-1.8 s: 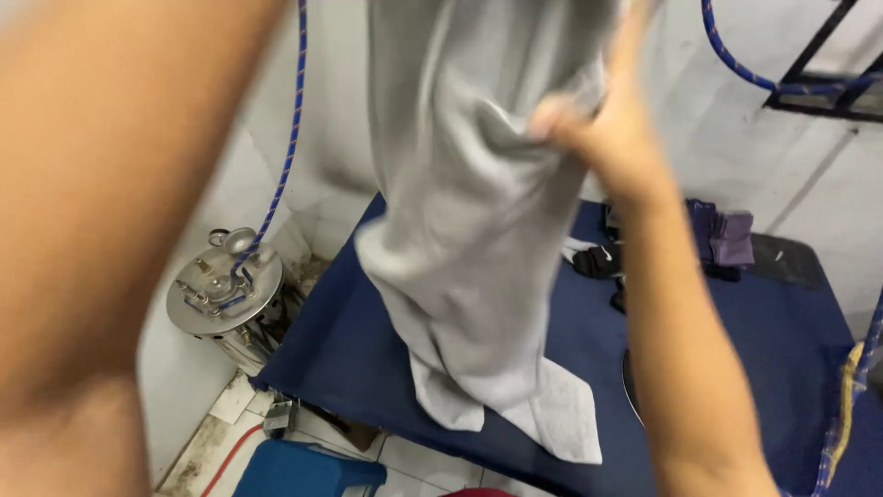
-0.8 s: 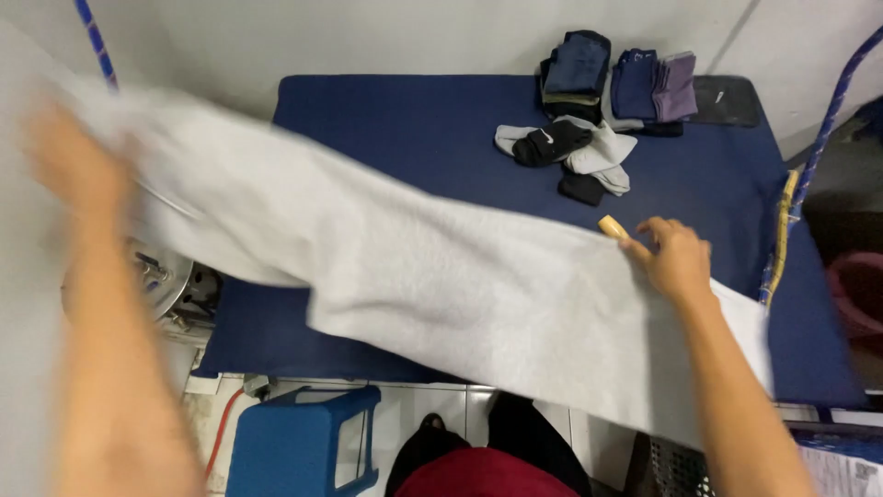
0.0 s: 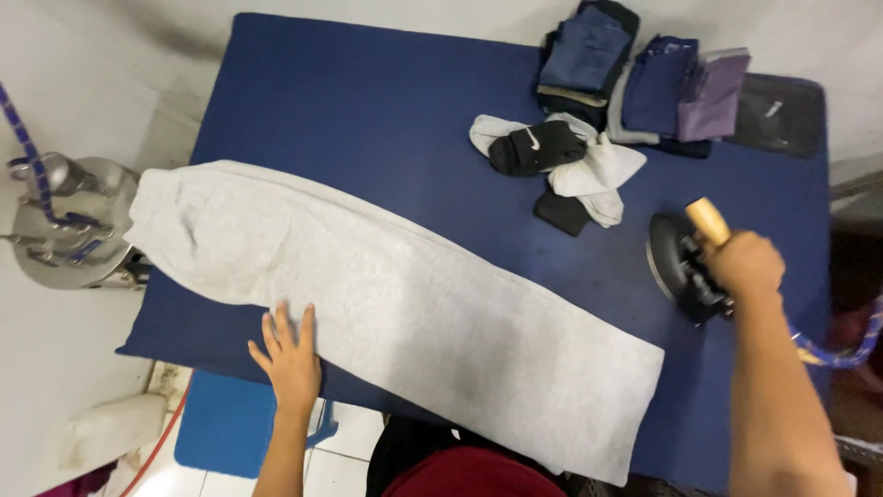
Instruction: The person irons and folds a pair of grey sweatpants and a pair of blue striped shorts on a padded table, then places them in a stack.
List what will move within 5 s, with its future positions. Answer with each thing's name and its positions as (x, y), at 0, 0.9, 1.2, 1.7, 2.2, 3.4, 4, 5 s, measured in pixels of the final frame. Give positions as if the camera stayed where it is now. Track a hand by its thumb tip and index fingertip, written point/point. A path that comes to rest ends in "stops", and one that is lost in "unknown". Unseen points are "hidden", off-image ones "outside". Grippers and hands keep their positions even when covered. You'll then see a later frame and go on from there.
grey sweatpants: (400, 304) (411, 281) (394, 276) (430, 262) (396, 325) (424, 272) (411, 306) (424, 320)
black steam iron with wooden handle: (694, 265) (705, 240) stops
left hand: (308, 352)/(315, 306) (276, 270)/(284, 243) (264, 260)/(256, 245) (194, 241)/(204, 228) (278, 373)/(301, 344) (236, 290)/(237, 265) (296, 379)/(286, 359) (292, 380)/(310, 336)
right hand: (697, 238)/(725, 252) (712, 403)/(713, 385) (605, 429)/(615, 431) (760, 369)/(778, 370) (734, 352)/(747, 337) (769, 285)/(773, 283) (683, 383)/(685, 398) (794, 389)/(800, 400)

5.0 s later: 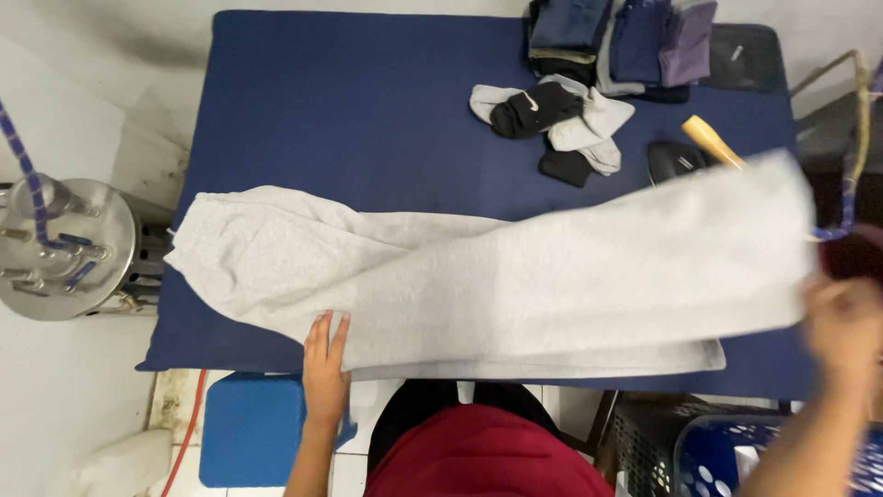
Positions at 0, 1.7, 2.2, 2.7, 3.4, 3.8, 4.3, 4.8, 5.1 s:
grey sweatpants: (448, 290) (432, 236) (457, 261) (442, 275) (442, 291) (447, 290) (437, 285) (420, 215) (439, 254)
left hand: (327, 367)/(343, 318) (157, 213)/(169, 197) (213, 323)/(218, 317) (298, 302)/(311, 334) (258, 320)/(212, 302) (351, 202)/(346, 184) (267, 243)/(268, 230) (126, 260)/(136, 244) (256, 300)/(256, 302)

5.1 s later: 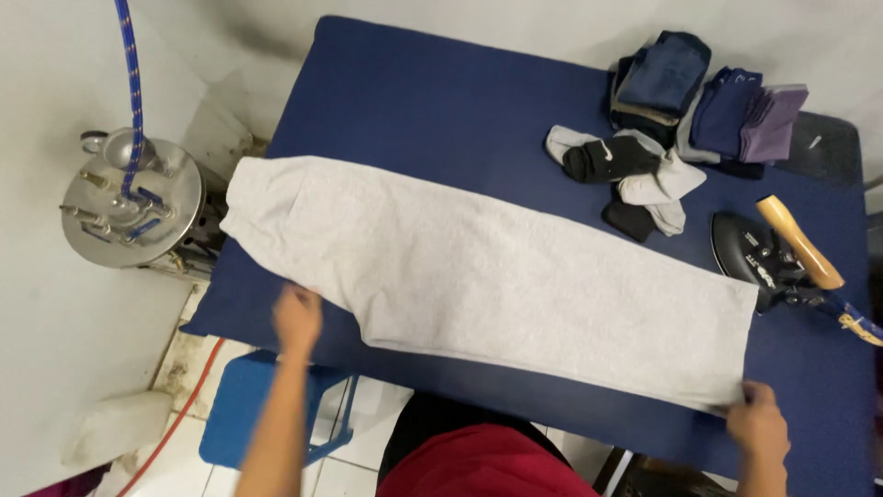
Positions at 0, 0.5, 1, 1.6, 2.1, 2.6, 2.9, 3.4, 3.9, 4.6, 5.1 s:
grey sweatpants: (483, 276) (491, 306) (491, 302) (399, 284) (403, 268) (395, 265) (394, 271) (381, 284) (454, 289) (463, 298) (459, 296)
left hand: (310, 285)/(308, 287) (390, 353)/(372, 345) (341, 310)/(343, 312) (280, 265)/(280, 248) (254, 279)/(250, 247) (248, 289)/(223, 246) (243, 287)/(226, 241) (245, 238)/(254, 212) (258, 218)/(269, 229) (287, 207)/(291, 197) (377, 295)/(370, 265)
right hand: (744, 394)/(744, 381) (747, 389)/(770, 392) (458, 366)/(453, 335) (299, 219)/(270, 211) (323, 284)/(328, 285) (313, 274)/(289, 258) (313, 276)/(287, 260) (296, 224)/(302, 192) (355, 198)/(357, 193) (515, 247)/(507, 239) (705, 341)/(726, 333)

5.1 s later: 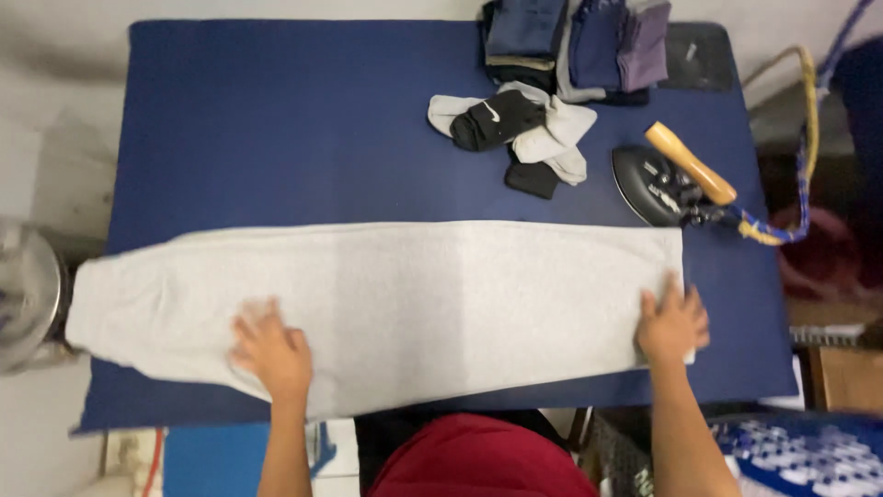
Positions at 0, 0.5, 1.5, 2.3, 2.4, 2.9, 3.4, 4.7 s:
grey sweatpants: (386, 311) (429, 320) (388, 314) stops
black steam iron with wooden handle: (669, 182) (669, 182) (667, 188) (458, 338) (495, 318) (648, 299) (600, 268) (193, 305)
left hand: (296, 337)/(277, 308) (298, 413)/(278, 415) (440, 254)/(420, 223) (235, 320)/(217, 301) (220, 345)/(191, 330) (276, 398)/(271, 431) (309, 412)/(309, 416) (84, 377)/(79, 350)
right hand: (638, 290)/(656, 276) (663, 302)/(681, 315) (668, 149)/(705, 158) (441, 343)/(472, 335) (474, 319)/(504, 320) (642, 287)/(672, 317) (594, 261)/(615, 267) (184, 303)/(243, 303)

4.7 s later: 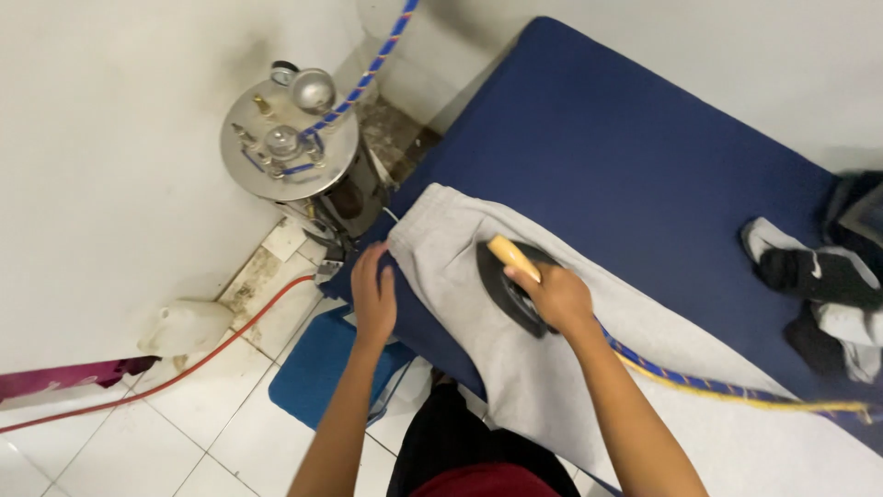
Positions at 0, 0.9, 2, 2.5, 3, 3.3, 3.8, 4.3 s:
grey sweatpants: (621, 373) (621, 373) (637, 399) (627, 369) (618, 364) (610, 358) (626, 360) (619, 360)
black steam iron with wooden handle: (524, 283) (823, 489) outside stops
left hand: (390, 273)/(391, 248) (452, 428)/(491, 388) (457, 355)/(483, 350) (479, 306)/(475, 308) (506, 322)/(503, 306) (509, 320)/(504, 308) (664, 480)/(682, 440) (666, 474)/(660, 429)
right hand: (511, 274)/(534, 298) (855, 475)/outside outside outside outside outside outside (738, 356)/(770, 320)

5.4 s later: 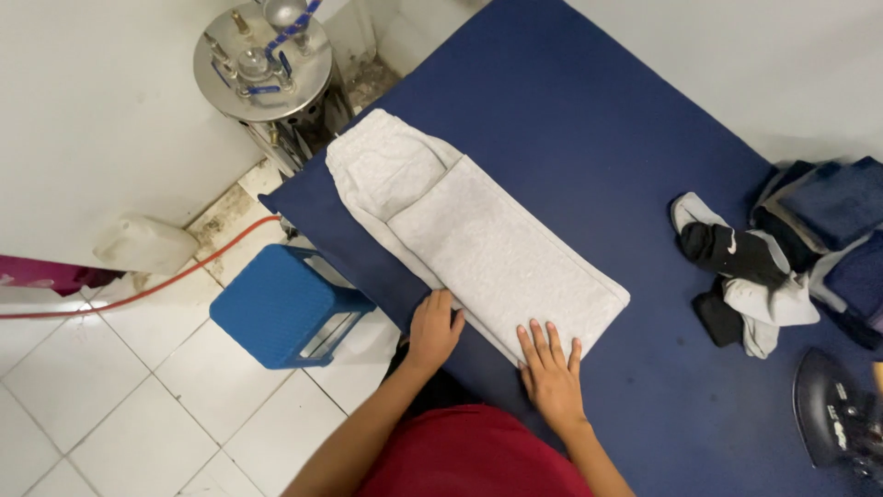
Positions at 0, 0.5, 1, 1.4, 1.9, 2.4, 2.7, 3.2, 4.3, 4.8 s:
grey sweatpants: (469, 242) (467, 244) (462, 254) (469, 252) (470, 259) (466, 231) (403, 179) (378, 179) (468, 257) (480, 264)
left hand: (455, 305)/(450, 309) (438, 305)/(438, 318) (452, 249)/(444, 224) (489, 248)/(505, 213) (481, 240)/(497, 201) (462, 243)/(480, 215) (423, 247)/(435, 227) (344, 235)/(358, 233) (514, 379)/(507, 372) (548, 395)/(539, 390)
right hand: (523, 365)/(521, 330) (524, 370)/(509, 343) (589, 303)/(601, 295) (557, 308)/(581, 279) (573, 364)/(585, 359) (537, 277)/(562, 256) (343, 131)/(364, 132) (437, 146)/(452, 131) (602, 314)/(613, 300) (616, 316)/(622, 319)

